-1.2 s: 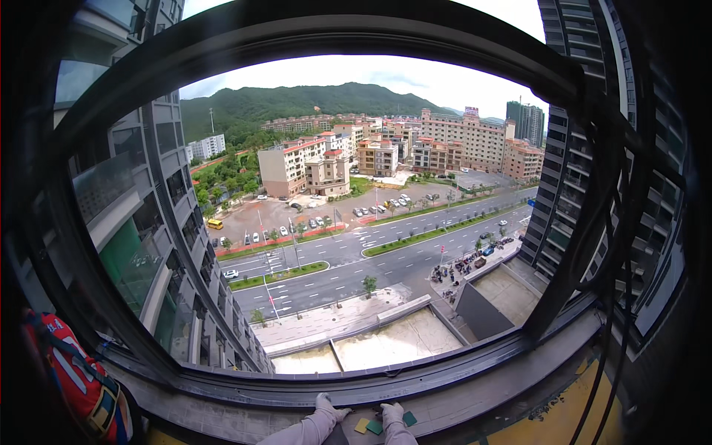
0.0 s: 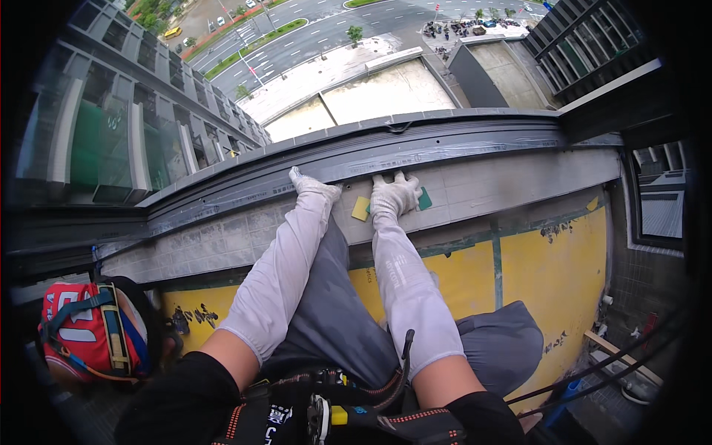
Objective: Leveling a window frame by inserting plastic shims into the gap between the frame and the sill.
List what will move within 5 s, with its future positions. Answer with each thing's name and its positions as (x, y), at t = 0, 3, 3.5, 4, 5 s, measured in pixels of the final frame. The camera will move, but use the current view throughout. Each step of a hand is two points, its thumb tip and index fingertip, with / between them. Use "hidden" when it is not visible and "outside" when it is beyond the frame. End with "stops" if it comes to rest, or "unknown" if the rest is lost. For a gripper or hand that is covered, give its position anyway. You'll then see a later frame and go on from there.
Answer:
green plastic shim: (424, 199) (366, 184) (396, 191) (390, 182) hidden
left hand: (292, 165)/(312, 154) (319, 172)/(324, 163) (308, 158)/(318, 150) (311, 170)/(318, 161) (310, 174)/(318, 164)
right hand: (374, 176)/(396, 173) (389, 201)/(409, 195) (391, 203)/(409, 197) (383, 193)/(402, 190) (373, 178)/(393, 179)

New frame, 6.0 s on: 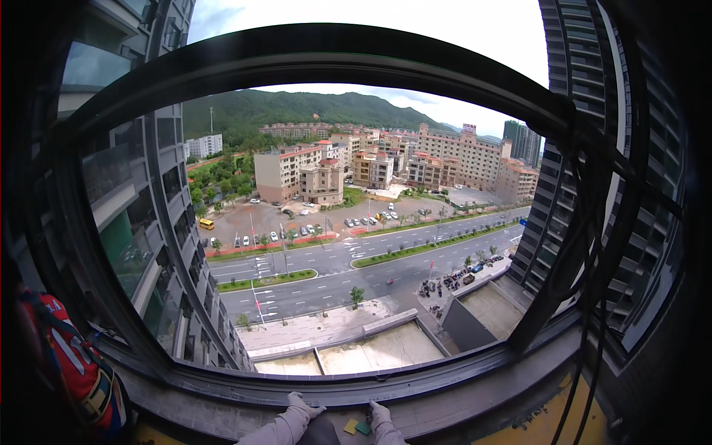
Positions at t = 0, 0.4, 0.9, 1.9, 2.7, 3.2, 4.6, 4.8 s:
green plastic shim: (364, 427) (364, 427) (360, 429) (365, 431) (349, 431) (354, 429) (345, 429) (325, 440)
left hand: (300, 394)/(307, 395) (288, 402)/(291, 404) (301, 429)/(288, 421) (266, 381)/(258, 372) (270, 384)/(260, 377) (273, 384)/(265, 378) outside outside
right hand: (369, 400)/(368, 403) (374, 409)/(373, 409) (361, 434)/(376, 424) (362, 438)/(378, 430) (355, 433)/(370, 425) (357, 439)/(369, 423) (344, 432)/(354, 429) (346, 431)/(367, 421)

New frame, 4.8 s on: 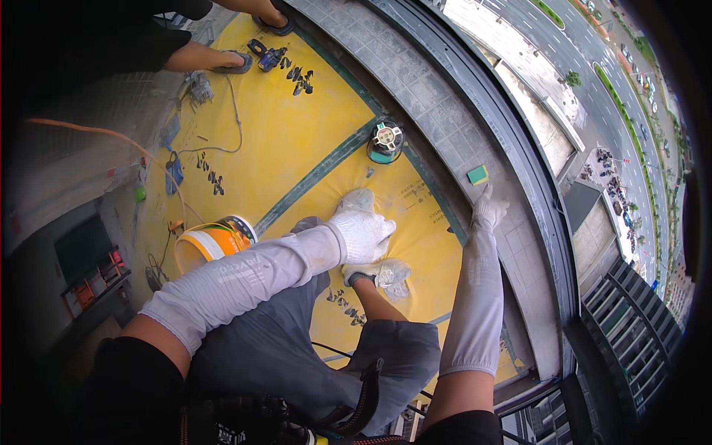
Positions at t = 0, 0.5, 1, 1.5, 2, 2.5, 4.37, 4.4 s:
left hand: (383, 244)/(380, 237) (286, 345)/(284, 329) (273, 407)/(277, 404) (219, 394)/(223, 391) (110, 432)/(112, 430) (123, 428)/(121, 426) (196, 404)/(198, 403) (196, 405)/(197, 404)
right hand: (486, 187)/(503, 201) (458, 330)/(470, 327) (408, 328)/(416, 328) (182, 321)/(186, 325) (125, 310)/(128, 308) (130, 333)/(130, 331) (155, 380)/(156, 378) (155, 380)/(156, 379)

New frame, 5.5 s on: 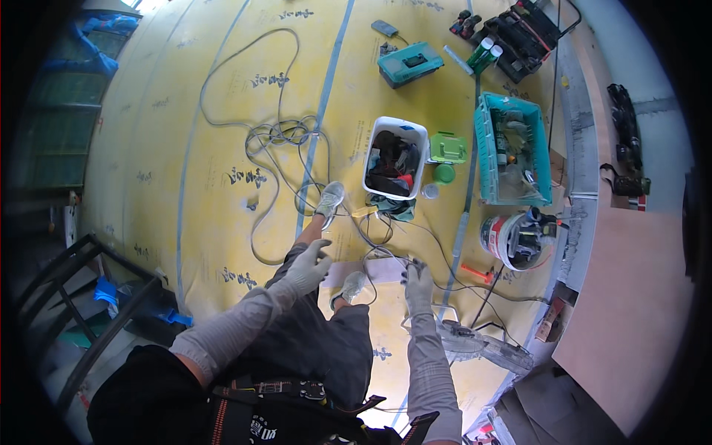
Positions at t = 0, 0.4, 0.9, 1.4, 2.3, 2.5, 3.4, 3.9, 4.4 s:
left hand: (329, 260)/(328, 242) (355, 200)/(356, 195) (346, 179)/(347, 175) (351, 177)/(351, 176) (348, 177)/(347, 178) (349, 175)/(349, 176) (349, 172)/(349, 173) (351, 167)/(351, 169) (353, 162)/(344, 161)
right hand: (410, 267)/(412, 262) (385, 172)/(387, 170) (370, 149)/(374, 148) (373, 155)/(378, 151) (384, 151)/(389, 149) (378, 150)/(383, 148) (382, 143)/(388, 141) (388, 139)/(398, 141) (365, 159)/(376, 154)

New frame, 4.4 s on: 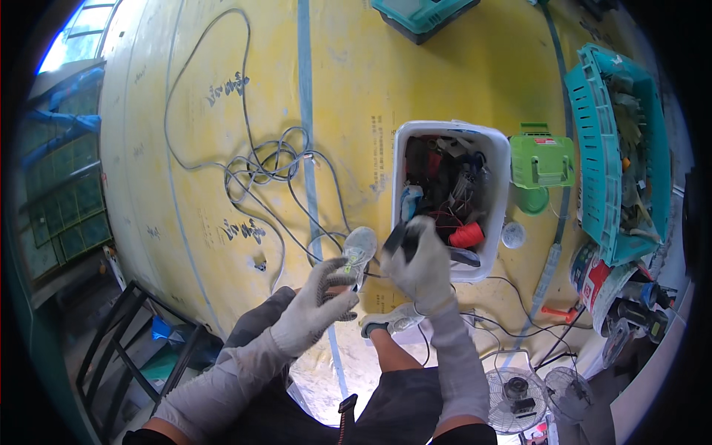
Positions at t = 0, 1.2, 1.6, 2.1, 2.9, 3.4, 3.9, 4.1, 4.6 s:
stack of black shims: (400, 240) (341, 291) (332, 287) (333, 287) (334, 280) (332, 277) (284, 303) (248, 321) (219, 312)
left hand: (355, 298)/(346, 267) (345, 281)/(357, 261) (337, 276)/(351, 255) (338, 276)/(350, 255) (337, 275)/(347, 249) (342, 272)/(353, 242) (253, 301)/(269, 244) (223, 321)/(228, 267) (200, 311)/(202, 269)
right hand: (391, 248)/(413, 228) (460, 152)/(465, 145) (449, 142)/(451, 143) (427, 154)/(438, 147) (428, 142)/(440, 136) (427, 175)/(432, 170) (412, 165)/(418, 140) (451, 148)/(458, 137) (419, 166)/(417, 144)

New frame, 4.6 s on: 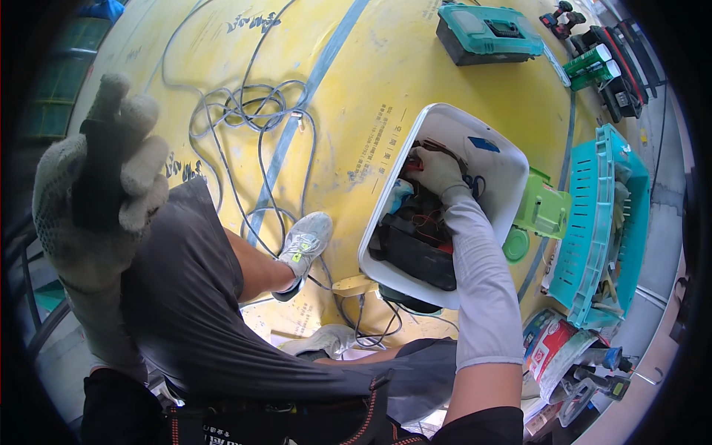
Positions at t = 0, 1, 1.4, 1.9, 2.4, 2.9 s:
stack of black shims: (100, 176) (87, 194) (85, 190) (278, 128) (286, 322) outside
red plastic shims: hidden (439, 138) (448, 141) (474, 170) (481, 392) outside
left hand: (75, 146)/(130, 82) (54, 169)/(120, 72) (62, 152)/(128, 78) (245, 95)/(319, 67) (294, 335)/(329, 287) outside
right hand: (409, 175)/(413, 153) (432, 137)/(435, 135) (447, 137)/(445, 131) (494, 147)/(471, 147) (515, 358)/(498, 358) outside

